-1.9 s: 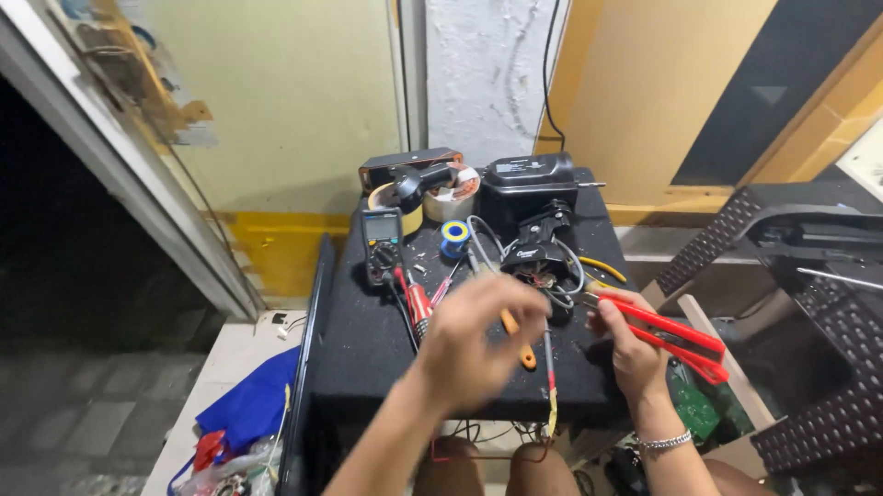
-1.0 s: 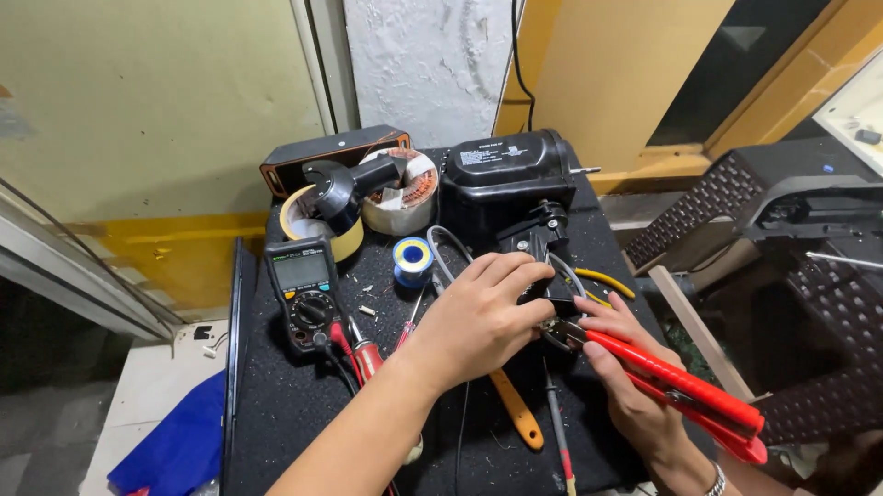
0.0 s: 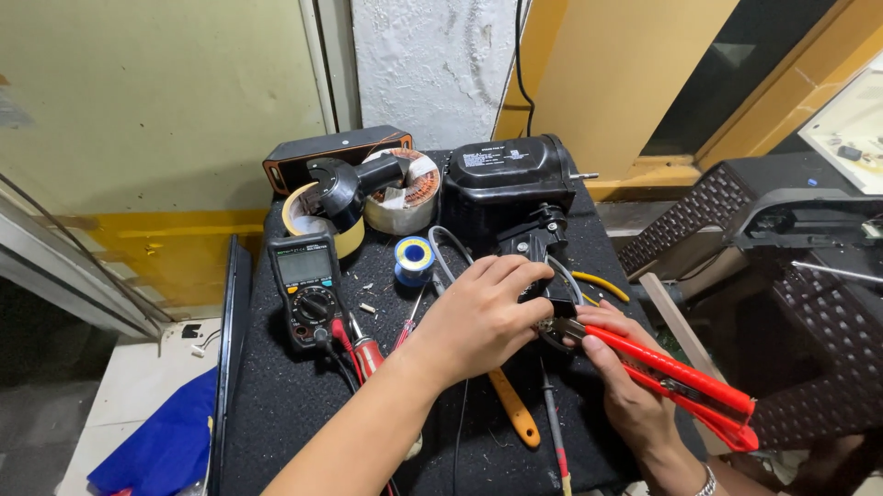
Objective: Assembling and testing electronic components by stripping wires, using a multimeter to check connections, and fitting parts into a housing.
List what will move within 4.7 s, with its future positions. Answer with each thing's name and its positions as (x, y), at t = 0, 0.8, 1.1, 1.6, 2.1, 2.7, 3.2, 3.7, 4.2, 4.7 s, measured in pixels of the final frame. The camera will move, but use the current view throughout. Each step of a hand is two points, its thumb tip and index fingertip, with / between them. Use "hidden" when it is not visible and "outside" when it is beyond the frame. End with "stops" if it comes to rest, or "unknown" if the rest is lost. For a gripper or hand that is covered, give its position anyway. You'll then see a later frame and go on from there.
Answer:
red utility knife: (665, 378) (650, 390) (650, 386) (653, 381) (659, 381) (655, 377) (649, 396) stops
black fan motor with wired switch housing: (541, 269) (533, 275) (533, 273) (536, 275) (539, 275) (539, 280) (551, 285) stops
right hand: (590, 340)/(582, 322) (576, 332)/(581, 324) (570, 334)/(576, 321) (571, 334)/(574, 319) (580, 334)/(584, 318) (575, 337)/(578, 322) (581, 339)/(581, 331) (584, 339)/(583, 332) (586, 336)/(585, 329) (577, 338)/(577, 329)

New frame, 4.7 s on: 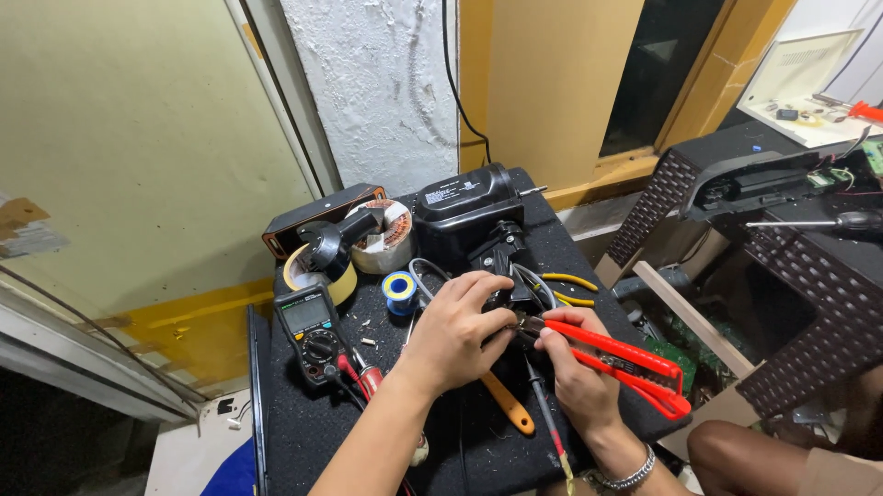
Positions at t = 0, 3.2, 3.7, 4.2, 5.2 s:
red utility knife: (615, 360) (634, 371) (460, 415) (440, 417) (440, 417)
black fan motor with wired switch housing: (508, 282) (518, 301) (518, 301) (518, 301) (510, 284)
right hand: (546, 326)/(545, 319) (569, 317)/(578, 299) (428, 353)/(416, 350) (583, 309)/(579, 300) (533, 326)/(537, 298)

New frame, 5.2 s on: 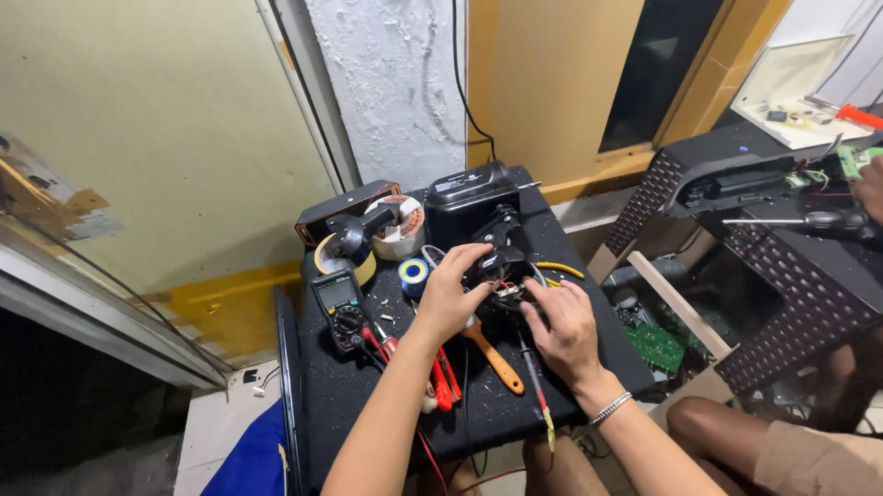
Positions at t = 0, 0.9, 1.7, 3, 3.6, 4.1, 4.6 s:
black fan motor with wired switch housing: (502, 267) (496, 248) (501, 247) stops
left hand: (491, 283)/(491, 245) (478, 275)/(480, 231) stops
right hand: (522, 303)/(525, 280) (520, 268)/(521, 248) (518, 268)/(529, 245) (514, 269)/(514, 265) stops

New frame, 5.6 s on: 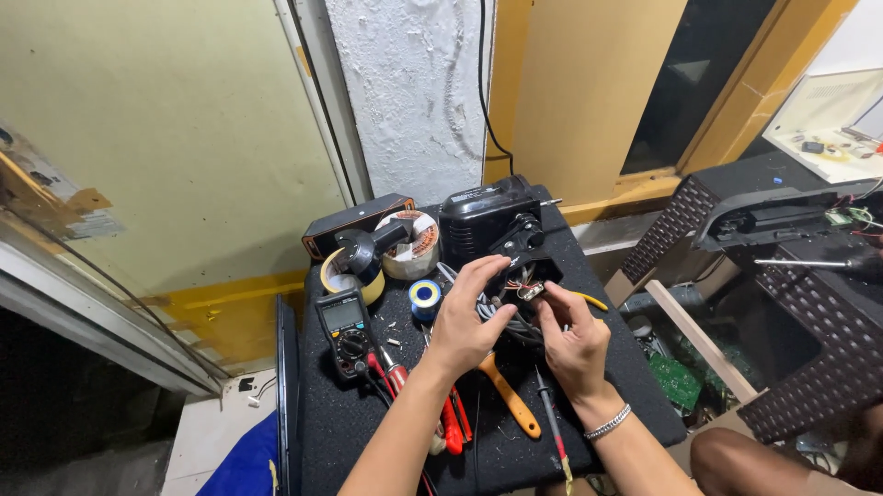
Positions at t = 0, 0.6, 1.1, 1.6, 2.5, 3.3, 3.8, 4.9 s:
black fan motor with wired switch housing: (524, 276) (525, 275) (524, 275) (525, 277) (510, 257) (504, 207) (506, 202) (506, 210)
left hand: (514, 306)/(509, 259) (516, 311)/(509, 259) (503, 311)/(509, 260) (512, 315)/(511, 258) (505, 287)/(491, 240) (502, 232)/(508, 217) (492, 234)/(504, 218) (495, 243)/(501, 235)
right hand: (541, 302)/(545, 285) (539, 302)/(544, 286) (541, 303)/(545, 289) (540, 302)/(542, 287) (527, 246)/(520, 211) (522, 224)/(533, 173) (523, 218)/(529, 174) (520, 222)/(523, 193)

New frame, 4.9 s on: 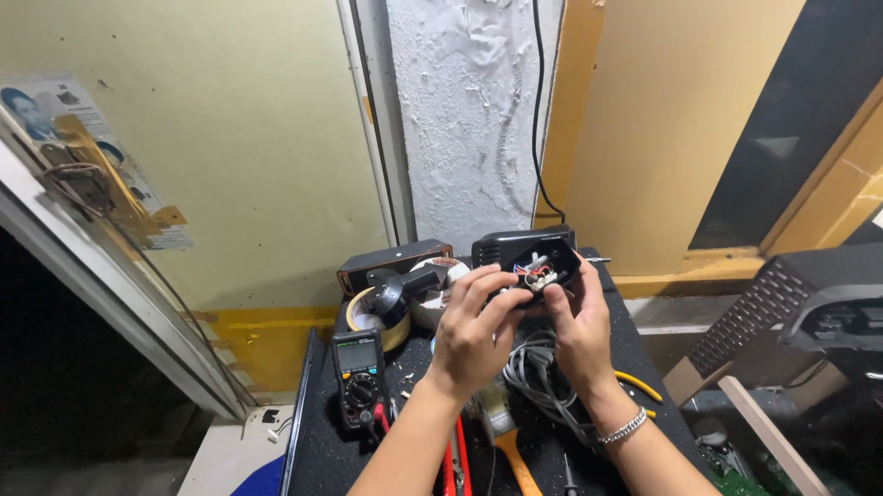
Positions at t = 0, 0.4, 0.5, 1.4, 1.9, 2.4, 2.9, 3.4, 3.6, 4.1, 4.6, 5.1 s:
black fan motor with wired switch housing: (539, 267) (541, 275) (541, 276) (545, 281) (542, 290) (545, 296) (544, 300) (541, 310) (544, 317) (536, 314) (537, 305) (536, 316)
left hand: (521, 302)/(529, 293) (525, 309)/(531, 303) (526, 309)/(533, 303) (529, 315)/(534, 312) (547, 335)/(515, 269) (539, 331)/(524, 273) (542, 334)/(522, 274) (537, 346)/(525, 290) (530, 346)/(521, 290) (522, 339)/(515, 288) (526, 339)/(515, 285) (528, 352)/(518, 292)
right hand: (555, 283)/(563, 252) (558, 283)/(564, 258) (557, 283)/(564, 257) (570, 286)/(572, 261) (573, 291)/(575, 264) (571, 295)/(573, 267) (596, 287)/(567, 264) (594, 302)/(567, 277) (603, 307)/(578, 283) (588, 338)/(585, 306) (544, 413)/(535, 397) (610, 372)/(598, 359)

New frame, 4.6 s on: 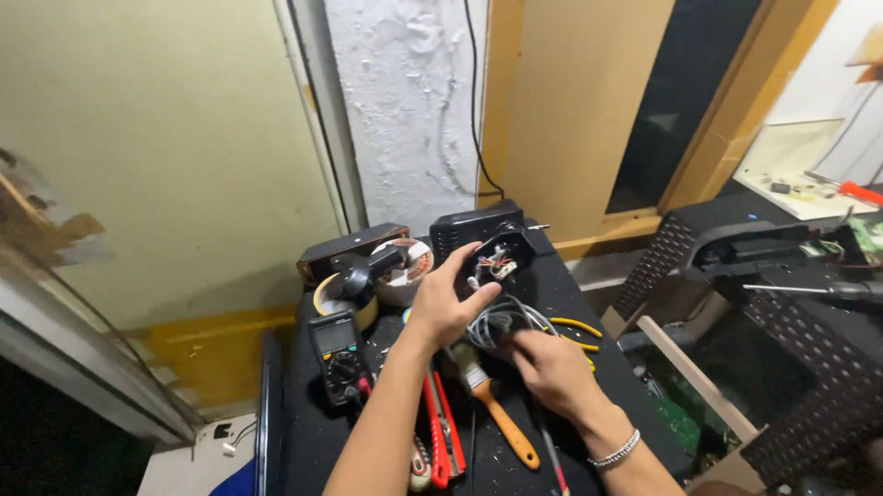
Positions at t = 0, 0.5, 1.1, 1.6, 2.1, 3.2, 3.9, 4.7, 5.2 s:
black fan motor with wired switch housing: (499, 259) (500, 268) (498, 315) stops
multimeter probe with red lead and yellow tape: (552, 457) (552, 457) (552, 457) (552, 457) (591, 462) outside (530, 484) (485, 253) (471, 266)
multimeter probe with black lead: hidden hidden hidden (454, 359) (454, 359) (426, 389) (493, 462) (408, 291) (407, 296)
left hand: (495, 287)/(479, 245) (498, 297)/(482, 250) (489, 361)/(483, 288) (448, 254)/(453, 232) (373, 451)/(376, 436) (402, 418)/(418, 406) (473, 474)/(483, 431) (417, 287)/(413, 272) (416, 289)/(414, 277)
right hand: (512, 351)/(503, 341) (562, 307)/(552, 298) (548, 318)/(546, 313) (539, 432)/(540, 398) (547, 435)/(546, 433) (581, 433)/(580, 410) (486, 409)/(481, 386) (460, 248)/(451, 234) (453, 270)/(439, 256)

